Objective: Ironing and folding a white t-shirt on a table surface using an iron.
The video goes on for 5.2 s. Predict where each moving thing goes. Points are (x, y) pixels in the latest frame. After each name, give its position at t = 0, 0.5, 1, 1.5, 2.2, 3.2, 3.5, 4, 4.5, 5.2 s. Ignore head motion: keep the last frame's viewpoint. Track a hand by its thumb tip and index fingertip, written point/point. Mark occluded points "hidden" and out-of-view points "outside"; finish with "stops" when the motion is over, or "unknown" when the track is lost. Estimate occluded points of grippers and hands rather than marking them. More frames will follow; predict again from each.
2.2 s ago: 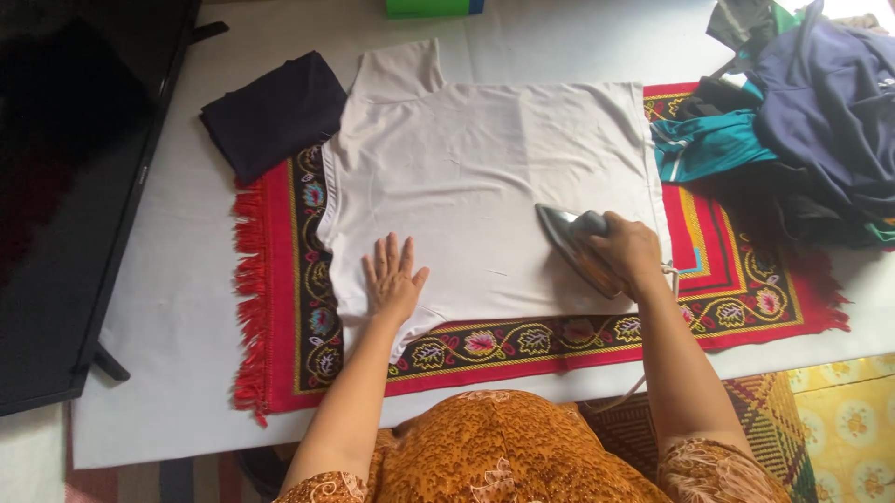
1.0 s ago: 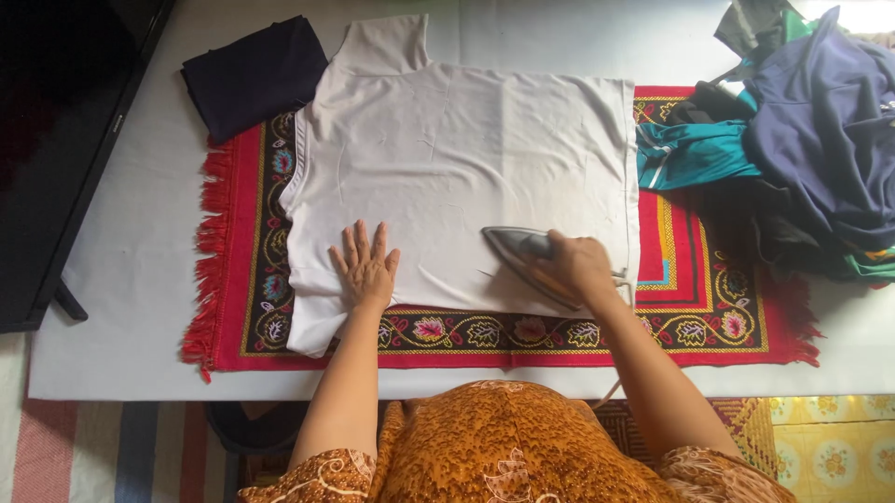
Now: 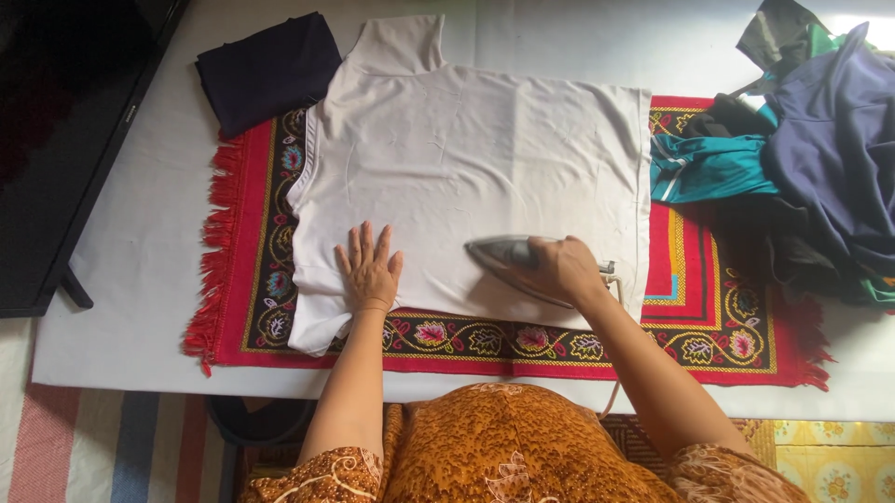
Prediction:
clothes iron: (526, 268) (545, 265) (551, 239) (551, 232) (594, 239) (591, 266) (522, 287) (565, 280) (510, 288) (495, 261)
left hand: (400, 253)/(386, 225) (400, 254)/(387, 225) (400, 251)/(386, 223) (401, 252)/(388, 223) (400, 251)/(386, 221) (398, 254)/(386, 224) (400, 257)/(387, 227) (390, 262)/(385, 229) (367, 267)/(360, 235) (368, 269)/(362, 237)
right hand: (517, 261)/(538, 254) (532, 265)/(559, 259) (539, 223)/(566, 222) (543, 215)/(571, 216) (595, 218)/(620, 218) (601, 257)/(620, 249) (505, 292)/(532, 286) (567, 281)/(586, 269) (509, 292)/(521, 283) (484, 252)/(507, 244)

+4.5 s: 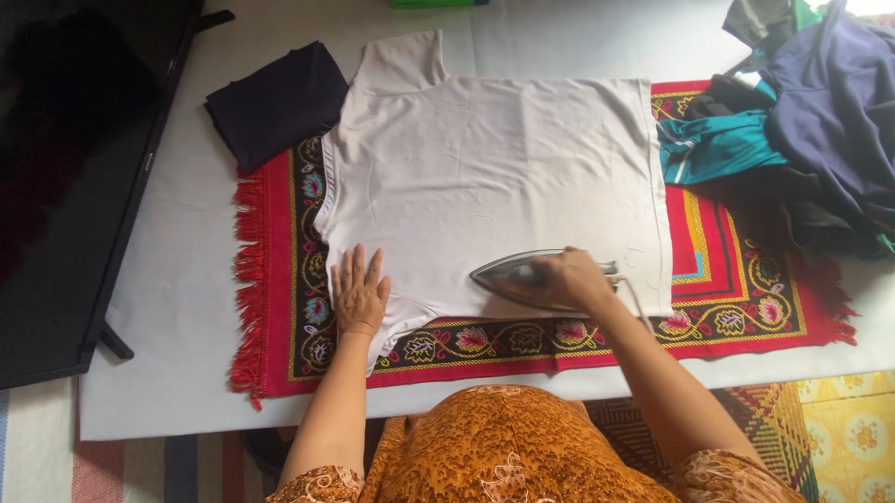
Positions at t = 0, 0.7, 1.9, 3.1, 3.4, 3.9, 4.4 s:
clothes iron: (529, 281) (508, 257) (551, 227) (592, 247) (583, 224) (562, 224) (584, 224)
left hand: (388, 278)/(378, 248) (390, 279)/(380, 249) (456, 253)/(431, 217) stops
right hand: (528, 285)/(539, 274) (498, 249)/(520, 239) (548, 208)/(571, 211) (591, 234)/(612, 229) (578, 205)/(607, 207) (555, 208)/(583, 206) (578, 203)/(606, 205)

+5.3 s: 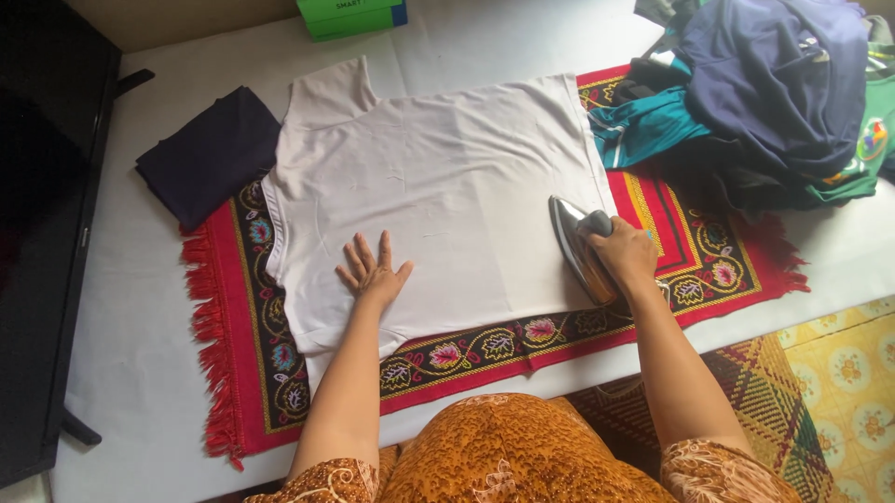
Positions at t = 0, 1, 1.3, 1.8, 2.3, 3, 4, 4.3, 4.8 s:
white t-shirt: (436, 210) (436, 210) (436, 210) (436, 210) (436, 210) (439, 203) (434, 200) (430, 187) (429, 175)
clothes iron: (585, 247) (716, 171) (715, 182) (710, 201) (696, 191) stops
left hand: (412, 265)/(383, 232) (411, 267)/(381, 233) (411, 266)/(381, 233) (408, 272)/(386, 244) (431, 321)/(416, 278) (420, 307)/(417, 303) (294, 347)/(299, 328) (261, 307)/(265, 292) (256, 216)/(257, 207)
right hand: (581, 232)/(604, 232) (709, 178)/(725, 177) (709, 191)/(729, 188) (714, 212)/(728, 208) (670, 234)/(724, 223) (471, 303)/(468, 281) (610, 264)/(608, 255) (617, 232)/(615, 225) (596, 182)/(596, 174)

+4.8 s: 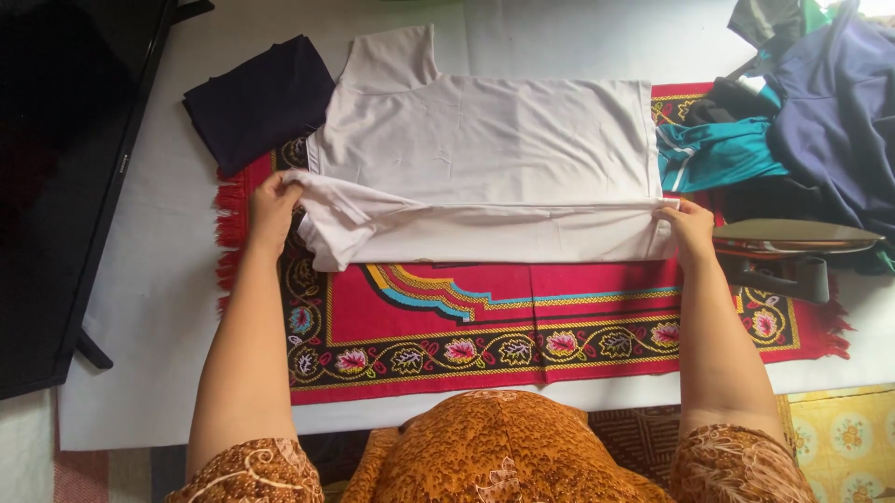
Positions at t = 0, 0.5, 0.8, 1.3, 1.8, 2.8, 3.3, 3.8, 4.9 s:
white t-shirt: (482, 170) (485, 166) (489, 168) (483, 171) (486, 177) (478, 206) (479, 223) (488, 227) (487, 221)
left hand: (304, 183)/(305, 174) (336, 248)/(315, 235) (330, 250)/(318, 245) (325, 255)/(305, 255) (334, 257)/(320, 258) (311, 304)/(309, 299) (281, 281)/(277, 270) (340, 254)/(333, 235) (334, 293)/(319, 291)
right hand: (657, 212)/(658, 204) (652, 211)/(659, 205) (646, 244)/(662, 222) (651, 247)/(670, 227) (648, 246)/(661, 246) (664, 276)/(670, 274) (671, 268)/(681, 261) (645, 274)/(646, 265) (666, 268)/(668, 271)

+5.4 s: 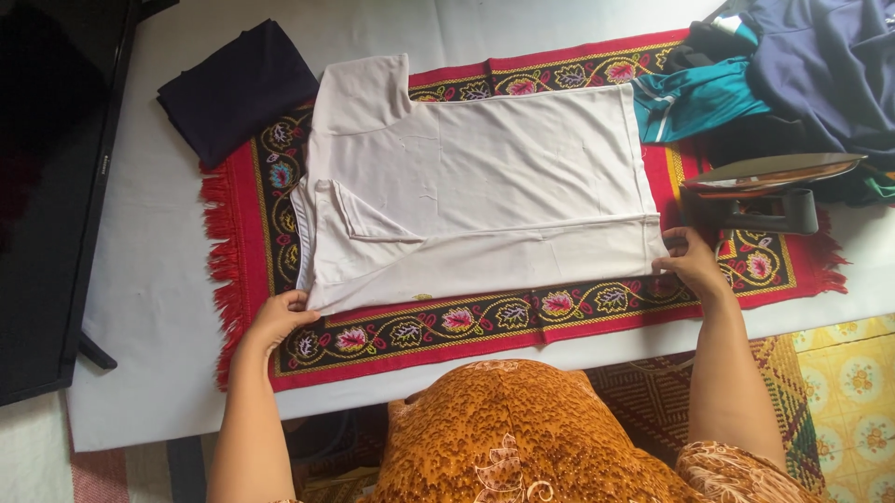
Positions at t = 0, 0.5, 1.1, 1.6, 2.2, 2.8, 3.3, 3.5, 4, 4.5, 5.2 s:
left hand: (317, 316)/(314, 303) (289, 301)/(294, 295) (359, 223)/(340, 211) (372, 221)/(353, 222) (390, 204)/(382, 190) (394, 215)/(384, 194) (321, 200)/(313, 190) (337, 194)/(326, 185) (350, 198)/(342, 185) (398, 243)/(385, 220) (397, 284)/(394, 251)
right hand: (655, 261)/(664, 235) (663, 243)/(671, 219) (529, 248)/(539, 245) (528, 246)/(537, 244) (526, 245)/(535, 245) (526, 245)/(534, 247) (526, 244)/(535, 245) (525, 245)/(535, 246) (526, 244)/(535, 244) (547, 229)/(556, 235) (586, 255)/(603, 217)

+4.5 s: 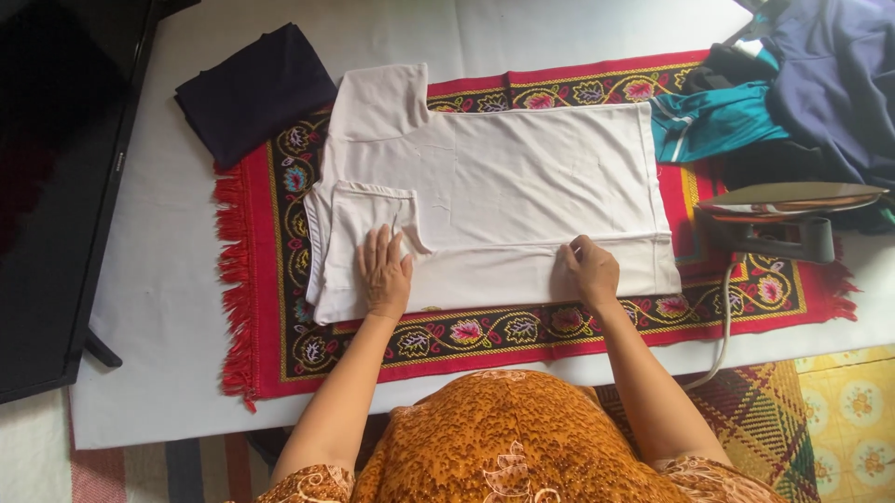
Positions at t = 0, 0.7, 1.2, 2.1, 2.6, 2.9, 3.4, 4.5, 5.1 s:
clothes iron: (780, 218) (780, 218) (780, 218) (779, 222) (729, 196) (595, 247) (527, 288) (573, 283) (523, 278)
left hand: (409, 256)/(397, 232) (408, 298)/(406, 264) (440, 300)/(435, 264) (459, 290)/(453, 256) (458, 288)/(452, 254) (455, 288)/(449, 255) stops
right hand: (560, 248)/(569, 253) (599, 275)/(617, 237) (570, 285)/(580, 247) (766, 236)/(780, 236) (734, 203)/(749, 192) (602, 247)/(609, 212) (514, 298)/(521, 269) (565, 286)/(572, 259) (512, 282)/(519, 256)

